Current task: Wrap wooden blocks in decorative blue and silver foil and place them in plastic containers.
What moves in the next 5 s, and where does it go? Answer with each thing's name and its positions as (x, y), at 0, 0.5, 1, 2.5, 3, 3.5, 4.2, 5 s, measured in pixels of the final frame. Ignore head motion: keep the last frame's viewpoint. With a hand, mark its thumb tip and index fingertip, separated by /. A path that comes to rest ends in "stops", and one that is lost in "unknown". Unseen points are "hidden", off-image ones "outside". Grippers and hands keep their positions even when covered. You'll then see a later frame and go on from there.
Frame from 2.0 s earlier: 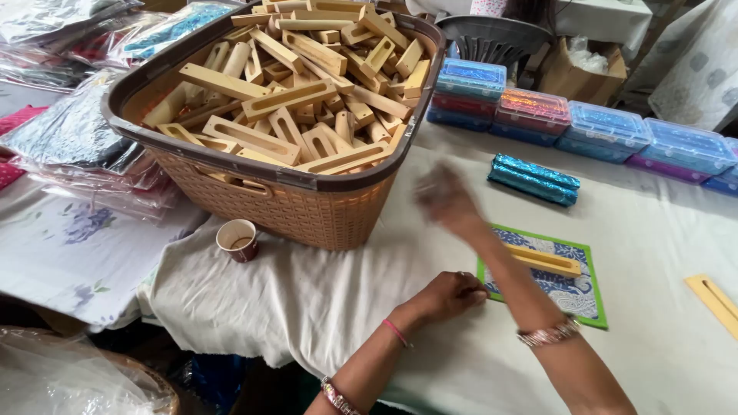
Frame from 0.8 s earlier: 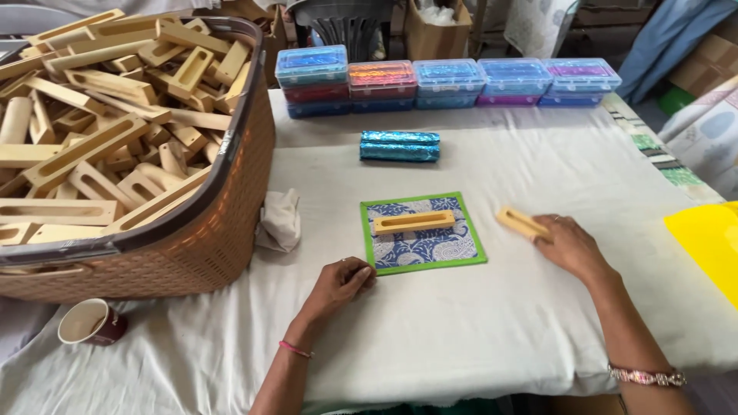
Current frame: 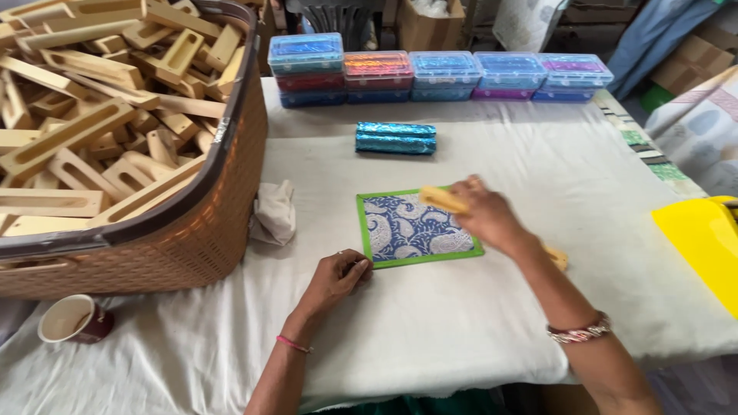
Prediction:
slotted wooden block: (452, 203) (507, 229) (505, 230) (415, 210) (414, 209) (414, 207) (416, 196) (412, 197)
slotted wooden block: (551, 254) (551, 254) (495, 239) (418, 220) (414, 216) (411, 212) (416, 203) (411, 205)
left hand: (366, 262)/(369, 268) (368, 261)/(369, 266) (368, 261)/(370, 267) (340, 232)/(346, 224) (360, 212)/(364, 209) stops
right hand: (455, 219)/(453, 191) (505, 241)/(512, 210) (498, 240)/(502, 215) (453, 219)/(450, 190) (446, 232)/(440, 205) (453, 234)/(447, 207) (446, 224)/(445, 190) (430, 223)/(422, 199)

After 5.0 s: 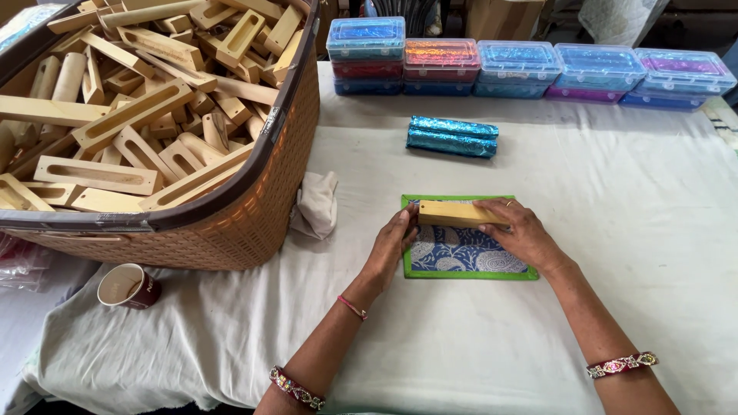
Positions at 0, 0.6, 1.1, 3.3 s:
slotted wooden block: (464, 210) (470, 213) (581, 199) (527, 219)
slotted wooden block: (462, 221) (469, 224) (575, 209) (527, 227)
left hand: (405, 213)/(411, 207) (403, 214)/(414, 208) (401, 214)/(408, 210) (419, 381)/(427, 341)
right hand: (478, 231)/(472, 204) (480, 233)/(475, 202) (571, 222)/(580, 194) unknown

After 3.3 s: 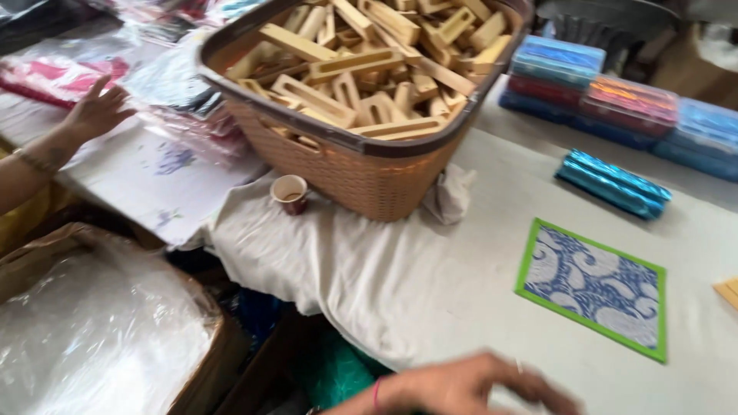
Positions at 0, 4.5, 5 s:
blue and silver foil sheet: hidden (343, 326) (523, 278)
left hand: (526, 388)/(541, 360) (330, 277)/(342, 270) (504, 233)/(515, 240)

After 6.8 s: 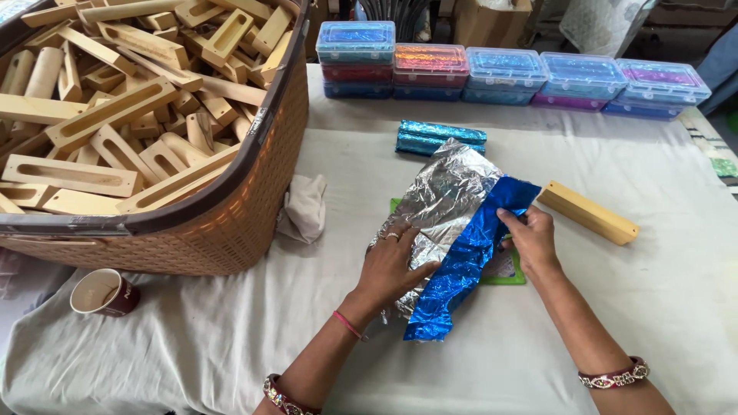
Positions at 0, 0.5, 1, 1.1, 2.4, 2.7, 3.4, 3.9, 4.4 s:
blue and silver foil sheet: (450, 236) (446, 247) (447, 243) (447, 249) (458, 245) (460, 222) (447, 219) (448, 250) (464, 281)
left hand: (437, 262)/(415, 227) (432, 278)/(418, 234) (430, 278)/(420, 238) (429, 279)/(419, 238) (394, 251)/(382, 215) (408, 225)/(388, 201) (419, 234)/(405, 233) (404, 245)/(391, 214) (408, 256)/(404, 213)
right hand: (500, 211)/(500, 209) (509, 213)/(515, 201) (491, 213)/(517, 180) (498, 206)/(509, 196) (516, 207)/(529, 203) (526, 209)/(537, 212) (509, 255)/(505, 246) (503, 261)/(513, 266) (495, 232)/(495, 226)

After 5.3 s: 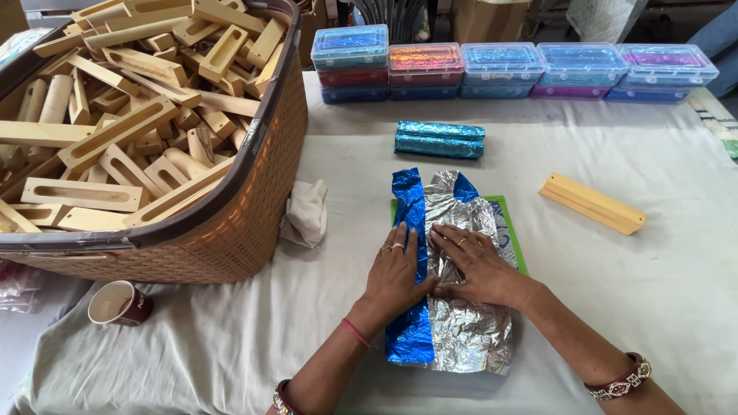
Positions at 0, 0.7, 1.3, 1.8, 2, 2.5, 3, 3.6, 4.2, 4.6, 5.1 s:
blue and silver foil sheet: (450, 274) (444, 272) (436, 268) (431, 269) (430, 273) (437, 275) (436, 275) (443, 284) stops
left hand: (431, 277)/(408, 228) (403, 232)/(376, 201) (371, 222)/(359, 196) (365, 194)/(366, 190) (365, 194)/(358, 191) (396, 245)/(372, 193) (383, 254)/(377, 207) (399, 262)/(393, 201) (428, 291)/(418, 239) (438, 304)/(426, 253) (435, 306)/(424, 260)
right hand: (434, 296)/(433, 232) (435, 290)/(432, 234) (435, 290)/(429, 236) (433, 288)/(428, 237) (433, 288)/(428, 235) (433, 278)/(436, 224) (434, 278)/(428, 231) (422, 295)/(412, 249) (435, 272)/(431, 239) (439, 249)/(436, 222) (430, 248)/(428, 223)

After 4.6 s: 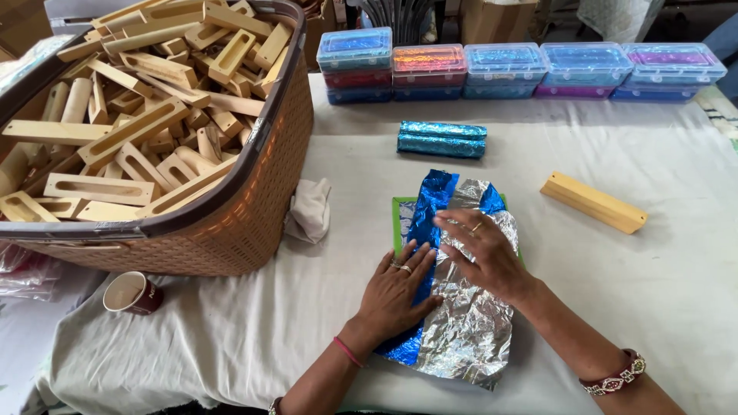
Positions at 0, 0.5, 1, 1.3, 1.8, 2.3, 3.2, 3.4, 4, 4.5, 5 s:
blue and silver foil sheet: (453, 280) (448, 281) (450, 279) (448, 284) (439, 290) (445, 289) (442, 290) (443, 291) (447, 285) stops
left hand: (441, 299)/(430, 250) (438, 302)/(428, 257) (434, 307)/(425, 259) (433, 309)/(426, 261) (366, 389)/(366, 334) (407, 358)/(403, 308) (380, 390)/(377, 341) (366, 369)/(363, 344) (434, 270)/(424, 229) (437, 267)/(426, 231) (438, 265)/(427, 230)
right hand: (442, 245)/(440, 219) (434, 244)/(433, 220) (452, 215)/(459, 196) (415, 235)/(416, 207) (401, 245)/(405, 206) (410, 232)/(416, 201) (404, 246)/(415, 205) (403, 247)/(413, 206) (431, 239)/(416, 199) (486, 245)/(492, 222) (515, 391)/(501, 365)

